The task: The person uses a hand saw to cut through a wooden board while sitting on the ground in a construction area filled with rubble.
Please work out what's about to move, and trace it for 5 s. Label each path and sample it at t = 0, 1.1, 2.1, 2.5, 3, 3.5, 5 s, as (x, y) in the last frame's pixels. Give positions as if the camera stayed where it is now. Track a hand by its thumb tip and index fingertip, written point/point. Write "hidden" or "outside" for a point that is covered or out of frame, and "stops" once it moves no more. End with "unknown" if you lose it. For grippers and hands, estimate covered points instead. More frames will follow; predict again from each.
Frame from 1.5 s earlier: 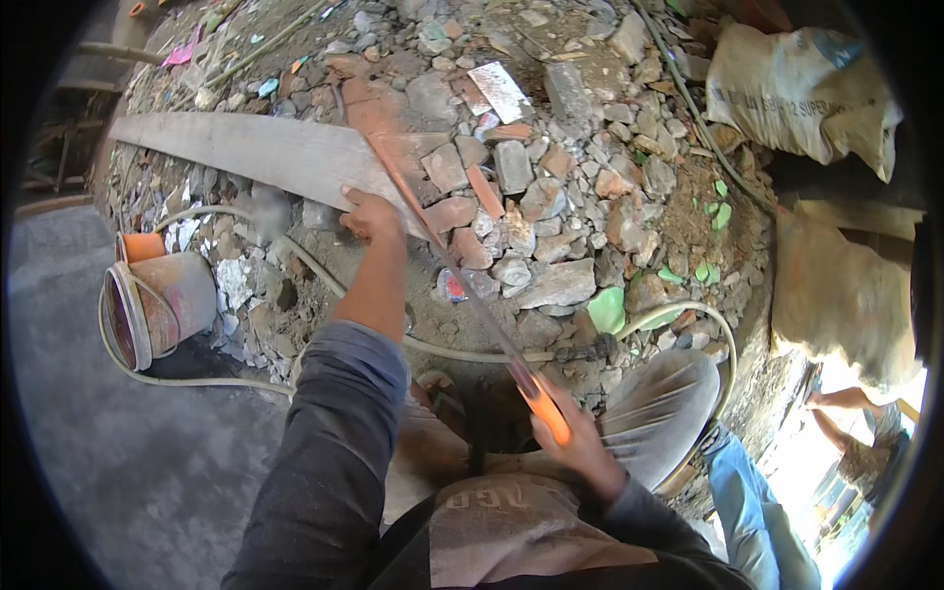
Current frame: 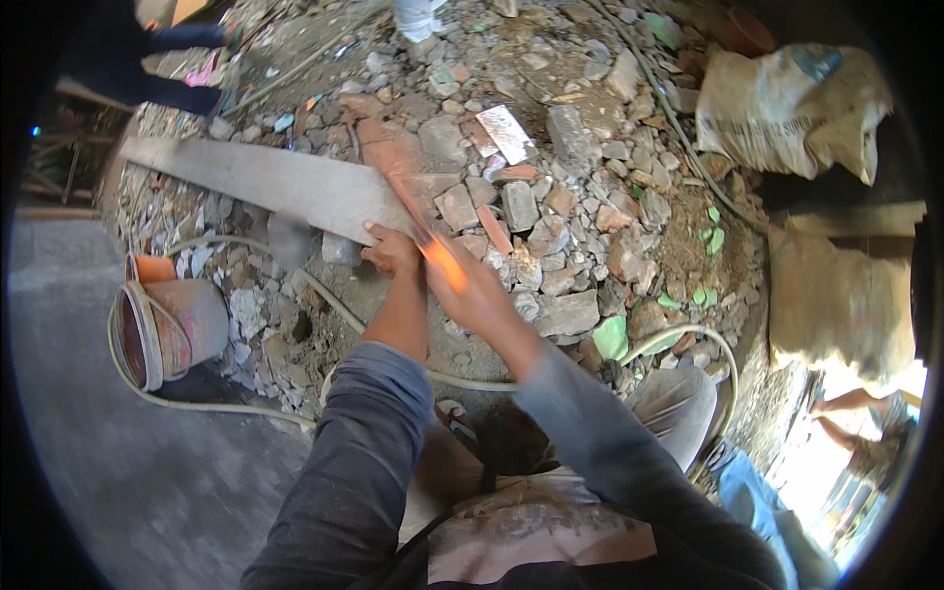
hand saw with orange handle: (413, 218) (418, 184) (419, 200) (430, 238) (424, 225) (420, 213) (414, 204)
right hand: (434, 270)/(439, 239) (426, 226)/(433, 207) (422, 254)/(438, 221) (456, 315)/(468, 272) (441, 278)/(450, 248) (435, 275)/(443, 242) (431, 261)/(439, 234)

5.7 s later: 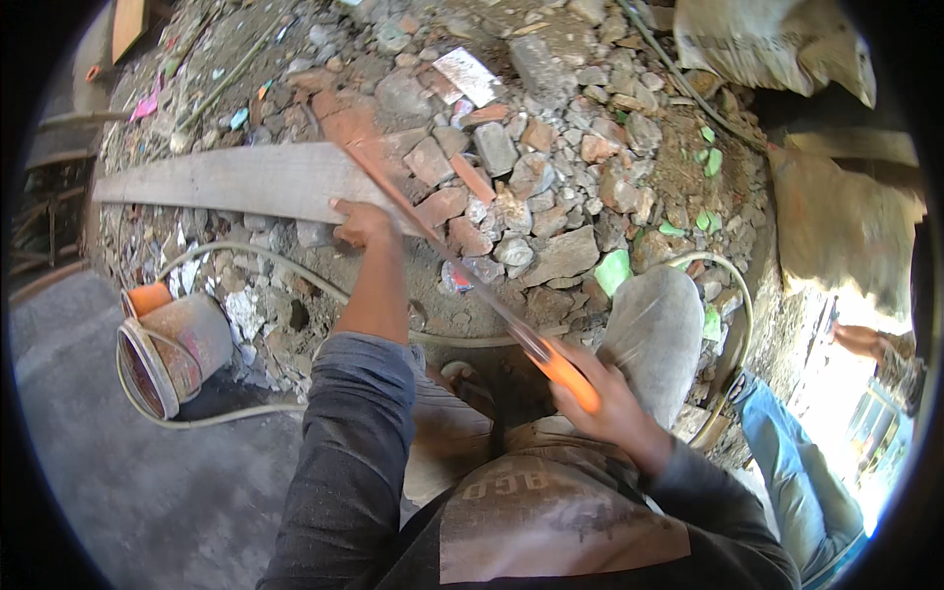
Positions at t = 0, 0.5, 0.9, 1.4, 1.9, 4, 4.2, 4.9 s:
hand saw with orange handle: (469, 277) (466, 273) (409, 203) (409, 196) (397, 187) (420, 223) (428, 224) (384, 155)
left hand: (333, 199)/(351, 228) (333, 195)/(350, 224) (339, 196)/(356, 227) (343, 192)/(359, 222) (343, 190)/(356, 223) (347, 202)/(360, 229) (349, 205)/(364, 230) (363, 192)/(370, 221)
right hand: (553, 386)/(553, 341) (542, 371)/(541, 324) (446, 265)/(448, 234) (444, 253)/(446, 216) (425, 249)/(430, 218) (475, 304)/(476, 256) (474, 301)/(476, 253) (416, 216)/(425, 185)

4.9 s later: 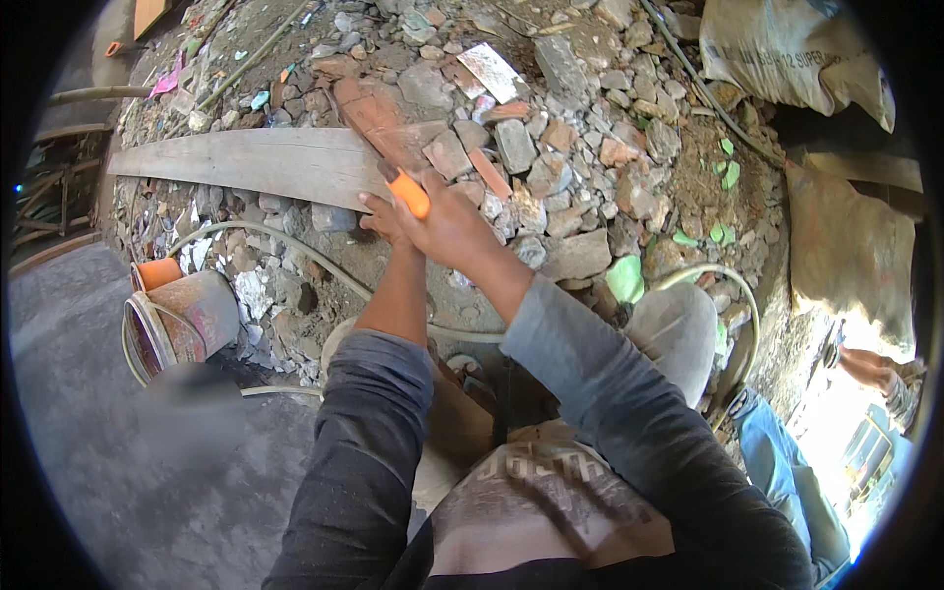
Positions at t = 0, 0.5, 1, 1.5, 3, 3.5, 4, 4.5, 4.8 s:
hand saw with orange handle: (382, 153) (398, 180) (446, 263) (440, 245) (440, 255) (409, 188) (445, 224) (447, 225) (485, 282)
left hand: (362, 189)/(369, 218) (352, 194)/(361, 226) (329, 199)/(350, 214) (329, 199)/(344, 213) (331, 200)/(348, 211) (334, 196)/(361, 209) (339, 196)/(364, 208) (337, 195)/(363, 207) (330, 203)/(357, 215)
right hand: (414, 216)/(423, 184) (434, 250)/(440, 209) (513, 372)/(520, 318) (504, 343)/(505, 296) (514, 346)/(521, 301) (430, 264)/(447, 219) (491, 299)/(497, 256) (490, 306)/(496, 260) (545, 364)/(551, 322)

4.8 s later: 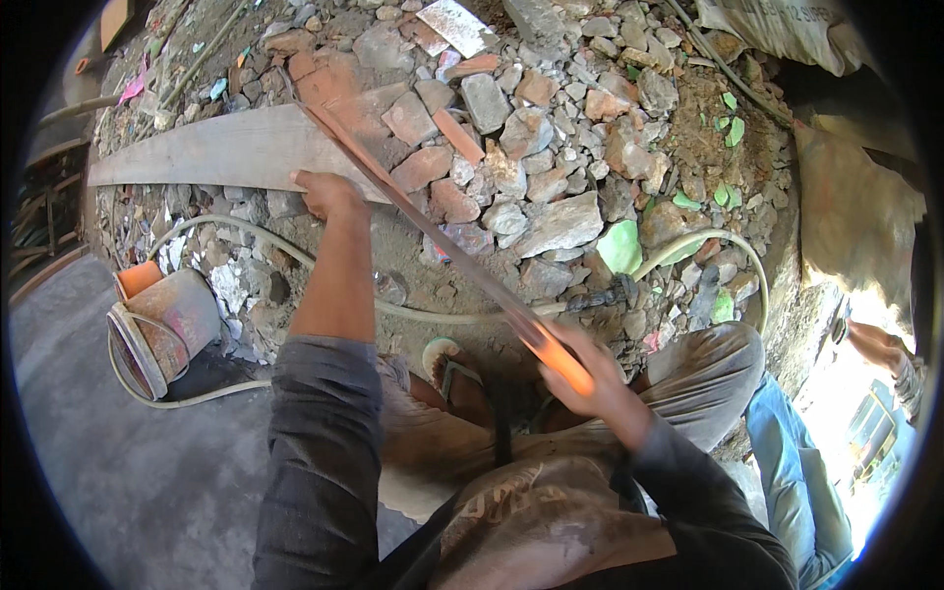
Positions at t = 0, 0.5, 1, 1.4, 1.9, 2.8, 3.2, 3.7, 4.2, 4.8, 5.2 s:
hand saw with orange handle: (457, 257) (458, 259) (463, 259) (415, 213) (410, 203) (386, 171) (404, 177) (420, 206) (403, 186) (320, 179) (359, 165)
left hand: (292, 176)/(326, 186) (293, 175)/(328, 186) (292, 176)/(325, 187) (295, 173)/(325, 184) (299, 171)/(327, 184) (299, 166)/(328, 180) (301, 161)/(328, 178) (302, 162)/(328, 180) (299, 163)/(323, 181) (304, 168)/(318, 183) (349, 159)/(349, 173)
right hand: (530, 354)/(536, 304) (530, 364)/(540, 316) (532, 356)/(539, 305) (480, 308)/(487, 256) (479, 301)/(485, 248) (454, 269)/(458, 216) (466, 270)/(469, 217) (489, 303)/(494, 253) (462, 279)/(468, 231) (415, 242)/(421, 193) (509, 301)/(516, 245)

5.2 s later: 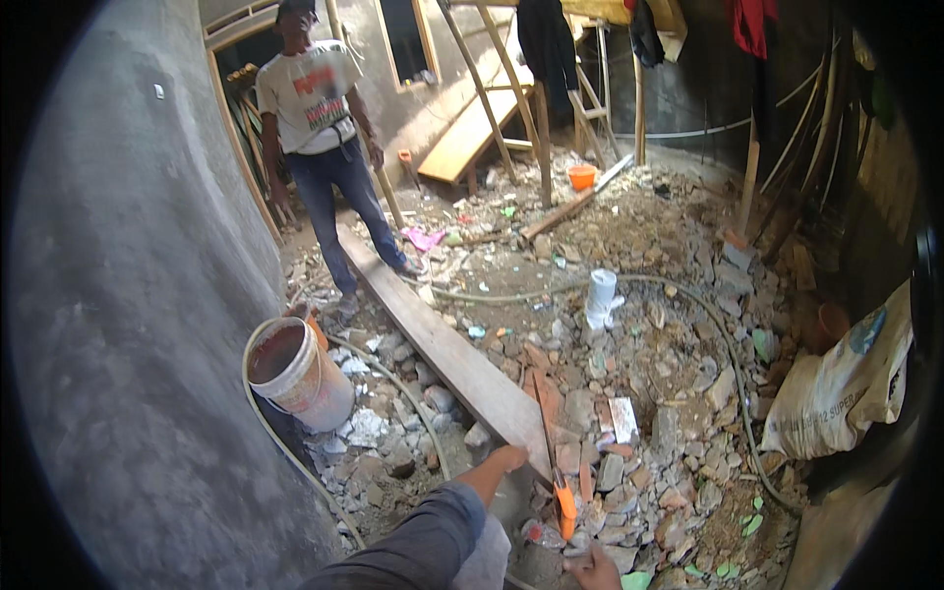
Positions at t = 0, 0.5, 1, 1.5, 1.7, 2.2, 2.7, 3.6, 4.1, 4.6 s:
hand saw with orange handle: (555, 465) (555, 465) (555, 465) (555, 465) (555, 465) (555, 465) (555, 465) (572, 499) stops
left hand: (530, 447)/(516, 453) (473, 501)/(490, 515) (451, 508)/(460, 516) (458, 494)/(469, 505) (458, 492)/(472, 502) (454, 493)/(465, 503) (480, 470)/(471, 470) (518, 428)/(497, 446) stops
right hand: (569, 564)/(589, 541) (566, 565)/(574, 553) (565, 564)/(572, 552) (572, 559)/(578, 546) (576, 562)/(579, 548) (575, 564)/(583, 542) (575, 573)/(595, 549) stops

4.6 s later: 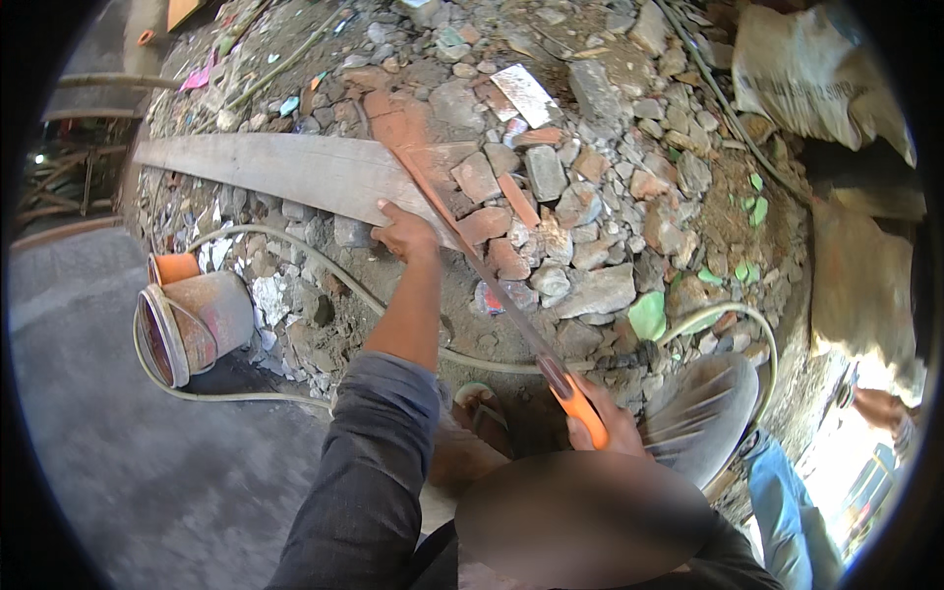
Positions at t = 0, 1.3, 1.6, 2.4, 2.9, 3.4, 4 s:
hand saw with orange handle: (499, 292) (513, 313) (454, 219) (492, 261) (466, 240) (515, 306) (496, 279)
right hand: (553, 395)/(559, 351) (567, 399)/(570, 365) (500, 301)/(502, 270) (532, 343)/(532, 308) (525, 341)/(527, 308) (565, 396)/(566, 355) (548, 366)/(549, 322)

